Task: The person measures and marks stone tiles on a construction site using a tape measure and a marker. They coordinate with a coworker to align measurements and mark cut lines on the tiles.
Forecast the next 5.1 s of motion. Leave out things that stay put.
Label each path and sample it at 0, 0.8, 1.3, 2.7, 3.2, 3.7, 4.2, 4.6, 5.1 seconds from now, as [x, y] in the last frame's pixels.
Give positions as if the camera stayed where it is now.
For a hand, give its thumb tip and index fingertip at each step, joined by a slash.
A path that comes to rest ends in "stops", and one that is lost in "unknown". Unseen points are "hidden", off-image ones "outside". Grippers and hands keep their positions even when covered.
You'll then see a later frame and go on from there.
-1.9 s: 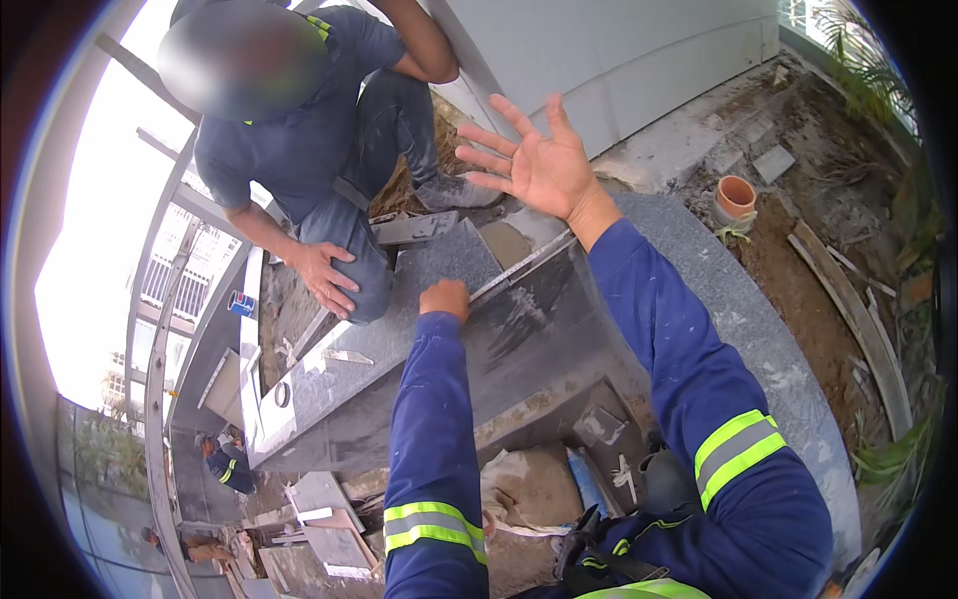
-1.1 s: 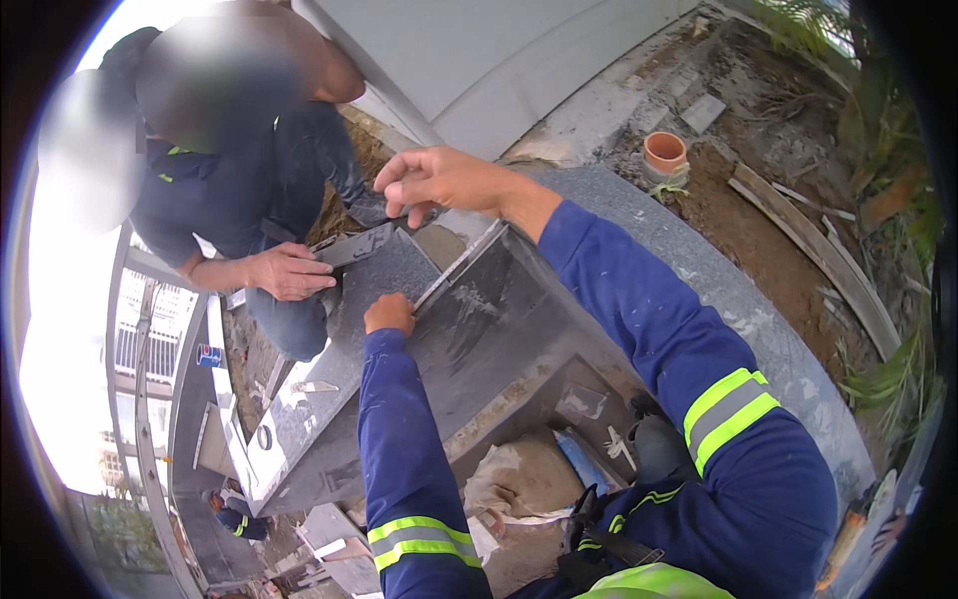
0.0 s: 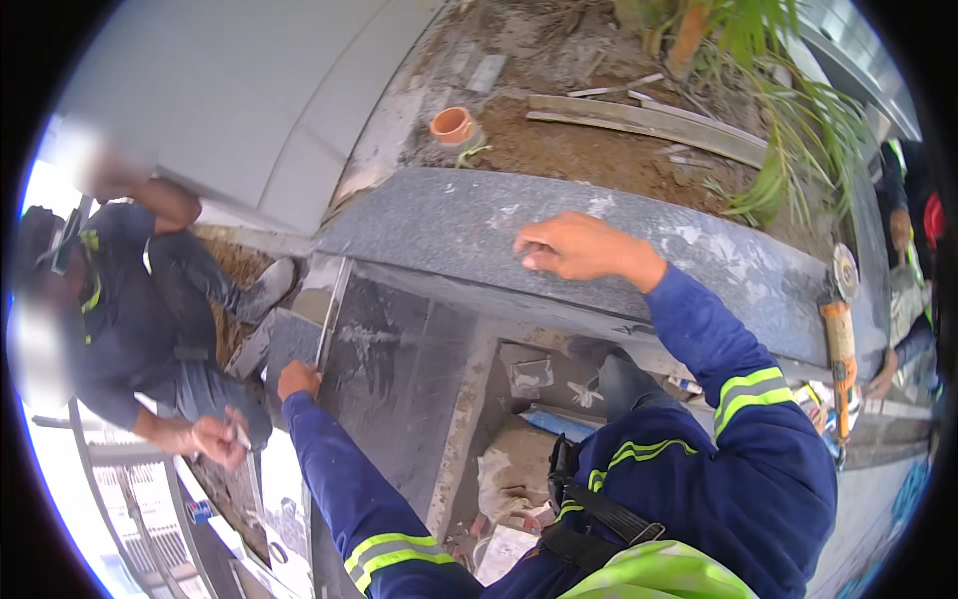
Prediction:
tape measure: [328, 329] [333, 326] [337, 324] [342, 325] [340, 316] [347, 298] [340, 313] [338, 315] [339, 321]
flat pointed metal blade: hidden [316, 319] [315, 222] [387, 257] [492, 236] stops
left hand: [317, 371]/[305, 374] [320, 350]/[305, 327] [326, 372]/[322, 368] [329, 374]/[321, 361] [322, 358]/[316, 342] [323, 335]/[321, 335] [323, 355]/[322, 351] [321, 359]/[320, 354] [327, 364]/[320, 361]
right hand: [530, 264]/[524, 253] [325, 328]/[317, 310] [332, 255]/[323, 238] [411, 285]/[413, 262] [523, 348]/[508, 326] [583, 379]/[590, 378] [563, 373]/[567, 371] [578, 383]/[580, 378] [609, 373]/[611, 366]

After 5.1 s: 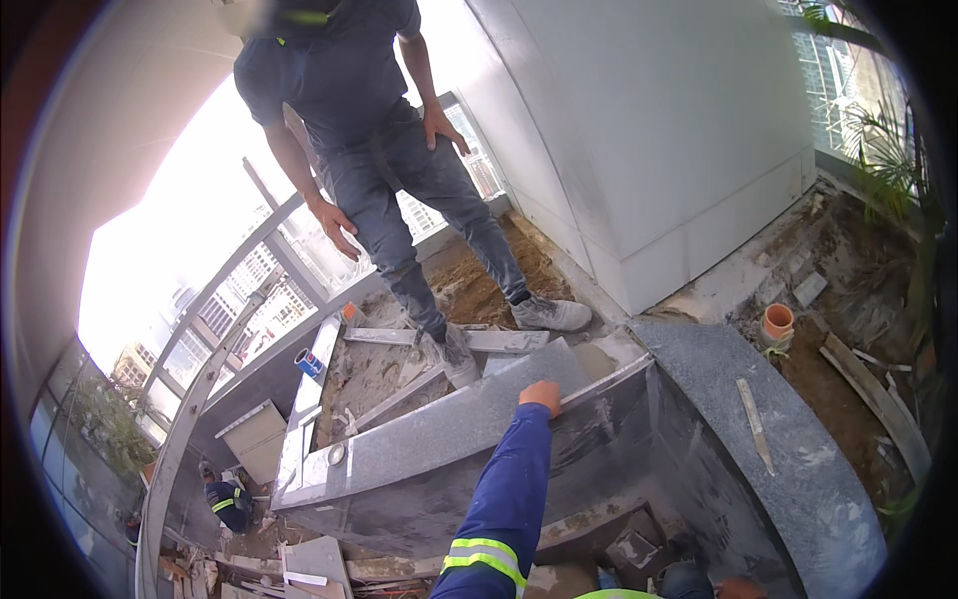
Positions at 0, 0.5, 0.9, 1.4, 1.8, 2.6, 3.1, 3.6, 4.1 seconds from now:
tape measure: [593, 388] [544, 367] [601, 508] [632, 533] [639, 544] [648, 553] [649, 548] [616, 573] [553, 593]
left hand: [555, 406]/[550, 398] [532, 410]/[530, 399] [616, 545]/[623, 538] [607, 568]/[615, 564] [611, 579]/[618, 576] [615, 586]/[619, 582] [616, 581]/[620, 578] outside/[591, 595] [550, 595]/[549, 591]
right hand: [706, 588]/[711, 585] [701, 583]/[713, 563] unknown

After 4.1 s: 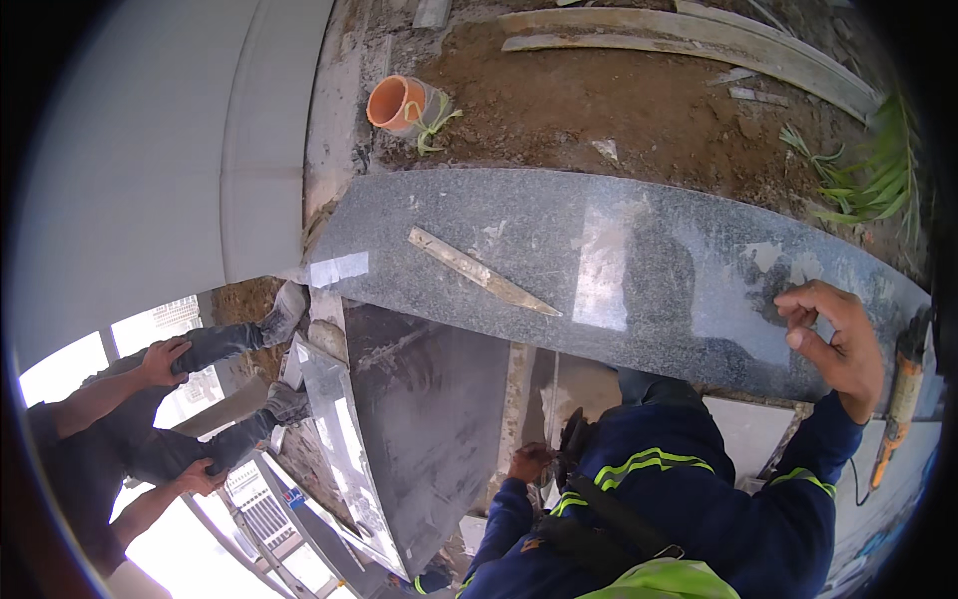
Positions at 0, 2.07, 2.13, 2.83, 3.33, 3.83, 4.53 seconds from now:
tape measure: [551, 449] [740, 480] [741, 477] [696, 450] [793, 444] [891, 464] hidden
left hand: [550, 456]/[548, 450] [677, 490]/[681, 478] [677, 487]/[681, 476] [657, 462]/[659, 452] [775, 456]/[775, 441] [893, 461]/[895, 449] unknown
right hand: [790, 346]/[786, 309] [698, 519]/[720, 514] [697, 517]/[718, 509] [760, 521]/[760, 514] [776, 491]/[775, 488] [890, 478]/[888, 470] unknown

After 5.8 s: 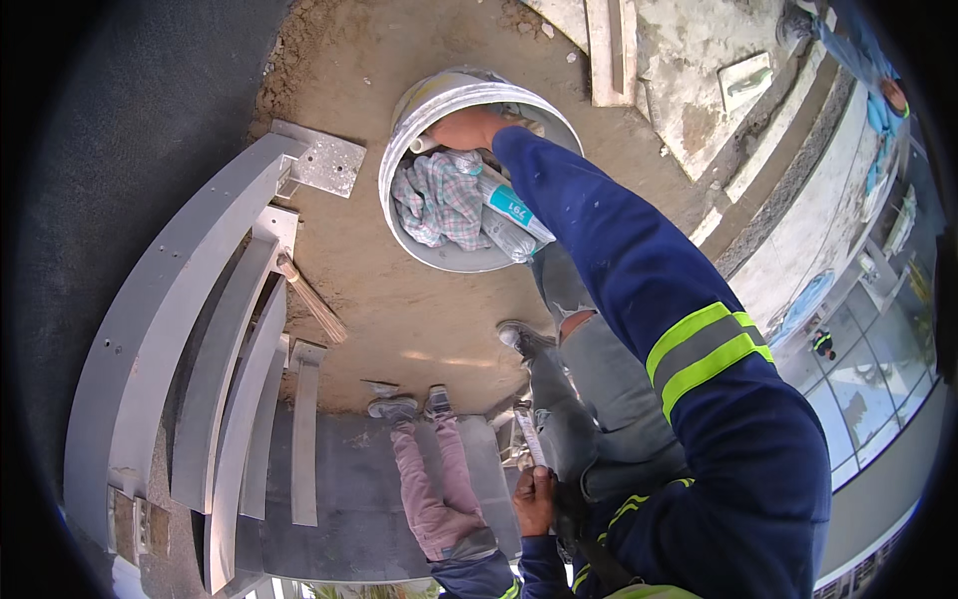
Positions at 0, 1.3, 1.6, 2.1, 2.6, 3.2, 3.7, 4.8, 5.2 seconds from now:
tape measure: [531, 442] [561, 443] [528, 467] [539, 491] [578, 479] [606, 469] [562, 507] [553, 527] [518, 532]
black marking pencil: hidden [505, 198] outside outside [534, 573] [537, 537] [533, 520] [531, 538] [494, 540]
left hand: [540, 469]/[548, 477] [569, 466]/[580, 466] [549, 492]/[556, 484] [564, 500]/[569, 487] [602, 485]/[611, 470] [605, 474]/[610, 461] [578, 509]/[584, 500] [565, 522]/[569, 517] [534, 528]/[533, 528]
right hand: [432, 127]/[427, 122] [541, 222]/[541, 205] outside/[534, 597] outside [544, 575]/[541, 569] [540, 540]/[541, 532] [542, 522]/[536, 515] [539, 534]/[539, 533] [501, 537]/[499, 535]

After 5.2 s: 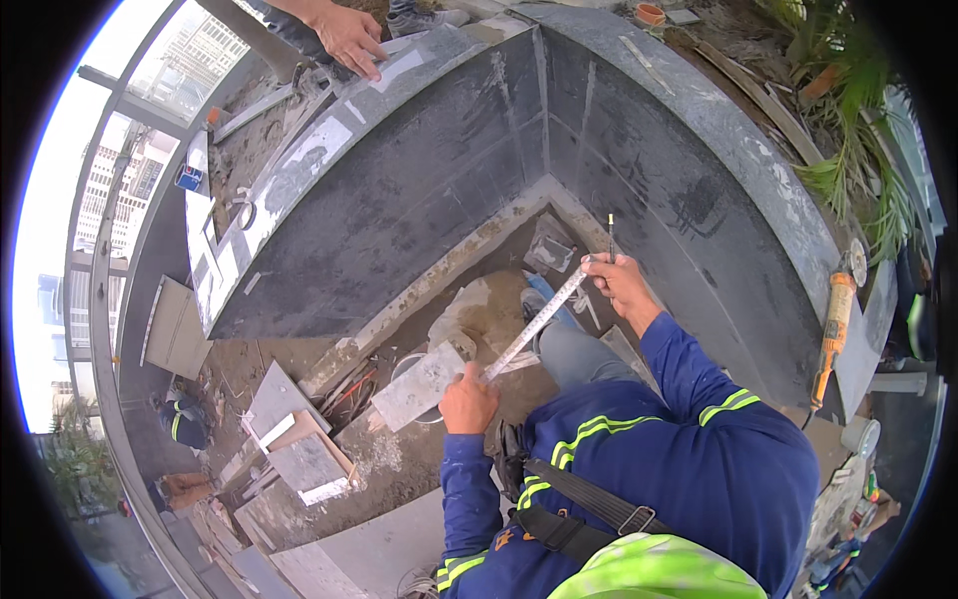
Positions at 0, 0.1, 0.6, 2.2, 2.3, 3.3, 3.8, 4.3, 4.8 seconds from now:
tape measure: [533, 326] [505, 277] [475, 119] [509, 59] [509, 58] [508, 55] [493, 50] [491, 54] [493, 71]
black marking pencil: [611, 241] [593, 186] [572, 56] [545, 37] [544, 36] [544, 33] [516, 35] [520, 28] [510, 56]
left hand: [496, 385]/[478, 373] [460, 346]/[445, 334] [410, 174]/[417, 145] [441, 117]/[444, 99] [440, 116]/[443, 98] [440, 110]/[439, 99] [445, 97]/[468, 87] [436, 99]/[450, 83] [437, 99]/[451, 87]
right hand: [587, 267]/[588, 261] [565, 213]/[570, 205] [543, 78]/[557, 77] [551, 39]/[545, 33] [551, 39]/[545, 33] [550, 36]/[546, 31] [528, 34]/[522, 28] [526, 31]/[520, 27] [523, 54]/[509, 50]

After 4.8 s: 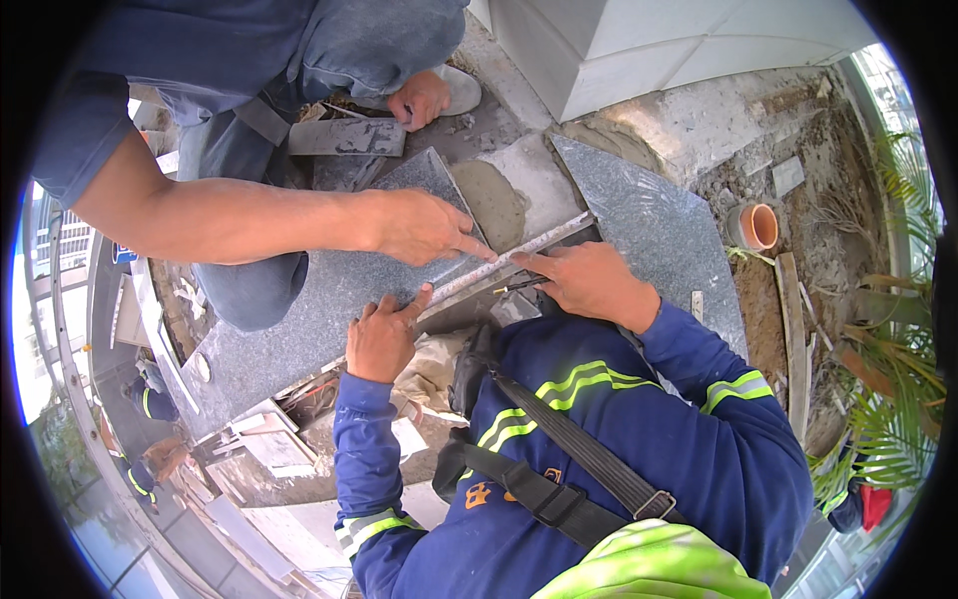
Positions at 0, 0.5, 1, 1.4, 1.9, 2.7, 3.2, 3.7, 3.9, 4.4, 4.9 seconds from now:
tape measure: [494, 265] [493, 264] [470, 200] [482, 177] [485, 176] [510, 232] [508, 200] [474, 197] [467, 200] [440, 216] [450, 210]
black marking pencil: [524, 283] [561, 226] [553, 159] [545, 143] [546, 145] [586, 163] [589, 159] [562, 137] [547, 148] [516, 153] [509, 168]
left hand: [406, 325]/[427, 293] [401, 322]/[422, 289] [382, 271]/[391, 235] [368, 258]/[368, 228] [363, 261]/[363, 228] [421, 331]/[429, 286] [397, 282]/[391, 255] [395, 270]/[399, 235] [395, 271]/[398, 234] [394, 266]/[398, 233] [392, 274]/[379, 231]
right hand: [544, 287]/[526, 261] [575, 241]/[572, 223] [561, 170]/[564, 162] [551, 154]/[555, 144] [553, 155]/[556, 145] [582, 174]/[582, 164] [581, 170]/[584, 158] [560, 160]/[563, 148] [526, 149]/[520, 158] [472, 189]/[479, 182] [477, 197]/[477, 190]

